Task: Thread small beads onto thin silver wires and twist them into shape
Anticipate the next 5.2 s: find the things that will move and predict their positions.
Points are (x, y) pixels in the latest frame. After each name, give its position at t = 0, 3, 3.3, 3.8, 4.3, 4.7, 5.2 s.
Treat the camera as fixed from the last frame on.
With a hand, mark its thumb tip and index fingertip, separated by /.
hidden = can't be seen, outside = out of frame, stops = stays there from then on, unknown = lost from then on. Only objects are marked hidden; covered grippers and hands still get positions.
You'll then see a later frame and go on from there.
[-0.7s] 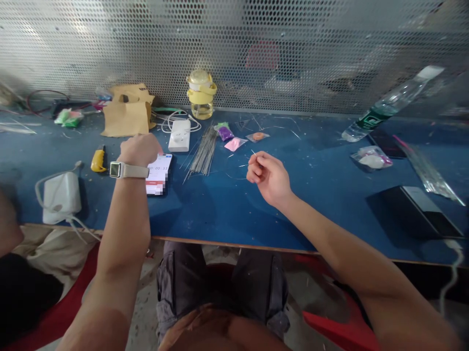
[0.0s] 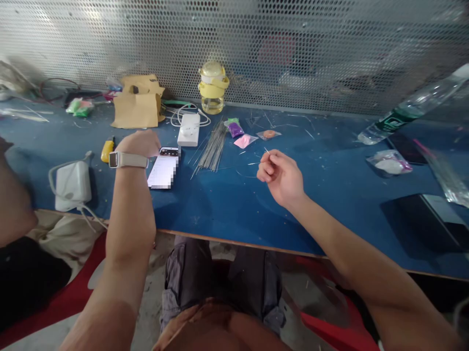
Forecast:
right hand: (266, 156)/(265, 163) (266, 158)/(263, 164) (265, 158)/(263, 165) (265, 158)/(263, 165) (273, 148)/(271, 154) (284, 139)/(284, 146) (266, 153)/(267, 157)

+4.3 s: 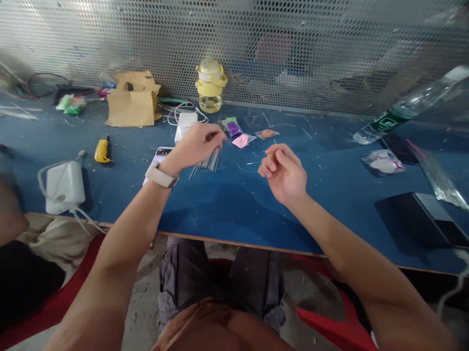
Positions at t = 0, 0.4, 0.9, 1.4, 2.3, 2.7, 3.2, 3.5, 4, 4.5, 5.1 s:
thin silver wire: (259, 163) (265, 162) (258, 164) (258, 162) (254, 161) (255, 162) (249, 165) (243, 169) (249, 165) (255, 168) (256, 165)
left hand: (220, 134)/(222, 144) (259, 140)/(265, 152) (265, 149)/(259, 163) (255, 150)/(253, 162) (257, 145)/(250, 153) (262, 149)/(254, 154) (255, 141)/(247, 147) (249, 135)/(242, 139) (260, 149)/(257, 152) (259, 157)/(260, 161) (258, 159)/(262, 161)
right hand: (273, 148)/(270, 154) (284, 139)/(283, 145) (265, 152)/(266, 156) (262, 155)/(262, 156) (261, 155)/(259, 157) (257, 159)/(258, 161) (262, 163)/(263, 157) (260, 154)/(259, 155) (256, 159)/(255, 161) (259, 156)/(257, 164) (261, 154)/(257, 165)

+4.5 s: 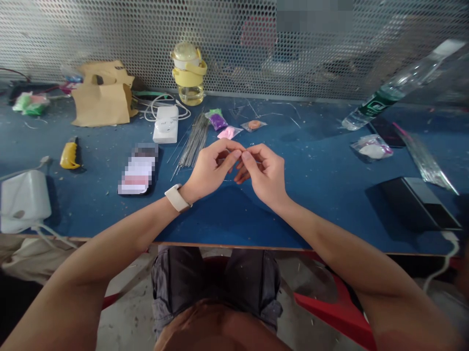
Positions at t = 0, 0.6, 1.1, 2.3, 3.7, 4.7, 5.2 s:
left hand: (242, 151)/(244, 155) (241, 154)/(246, 155) (241, 156)/(250, 155) (239, 163)/(247, 165) (235, 155)/(241, 155) (229, 135)/(236, 141) (238, 139)/(239, 141)
right hand: (241, 150)/(241, 159) (243, 148)/(241, 160) (245, 145)/(243, 162) (239, 152)/(245, 160) (234, 162)/(240, 155) (254, 133)/(252, 139) (250, 141)/(249, 147)

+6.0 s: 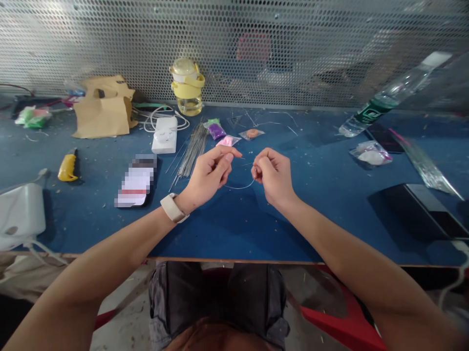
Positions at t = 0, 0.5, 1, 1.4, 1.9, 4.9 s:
thin silver wire: (241, 187) (237, 181) (234, 179) (235, 181) (235, 180) (261, 166)
left hand: (236, 153)/(240, 159) (234, 153)/(238, 158) (231, 150)/(234, 157) (231, 152)/(235, 157) (229, 146)/(231, 151) unknown
right hand: (253, 160)/(256, 168) (246, 150)/(252, 157) (245, 149)/(248, 162) (247, 148)/(249, 163) (245, 149)/(248, 162) (229, 169)/(233, 170)

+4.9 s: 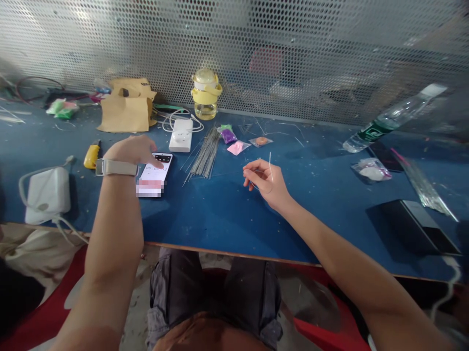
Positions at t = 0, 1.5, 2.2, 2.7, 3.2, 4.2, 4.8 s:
thin silver wire: (270, 171) (246, 176) (249, 169) (247, 171) (245, 174) (244, 185) (244, 186)
right hand: (241, 170)/(243, 172) (258, 160)/(253, 161) (249, 177)/(246, 171) (256, 165)/(248, 172) (266, 155)/(266, 182) (256, 163)/(247, 163) (257, 157)/(254, 159)

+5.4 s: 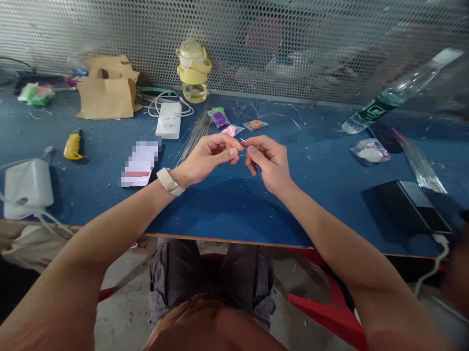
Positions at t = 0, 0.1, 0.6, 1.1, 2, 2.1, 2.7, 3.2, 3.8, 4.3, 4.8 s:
thin silver wire: (241, 156) (241, 155) (239, 165) (241, 184) (244, 166) (243, 166) (237, 157) stops
left hand: (244, 151)/(240, 152) (243, 153)/(240, 152) (245, 152)/(237, 148) (240, 157)/(239, 153) (242, 165)/(245, 156) (242, 164)/(242, 160) (236, 154)/(232, 155) (236, 158)/(233, 161) (238, 158)/(234, 160) (236, 157)/(233, 158) (241, 158)/(233, 163)
right hand: (247, 145)/(240, 147) (246, 145)/(240, 149) (242, 150)/(237, 156) (250, 150)/(243, 164) (245, 168)/(251, 172) (241, 166)/(248, 174) (236, 159)/(240, 159) (233, 161)/(237, 164) (248, 151)/(240, 154) (240, 155)/(237, 163) (235, 162)/(240, 166)

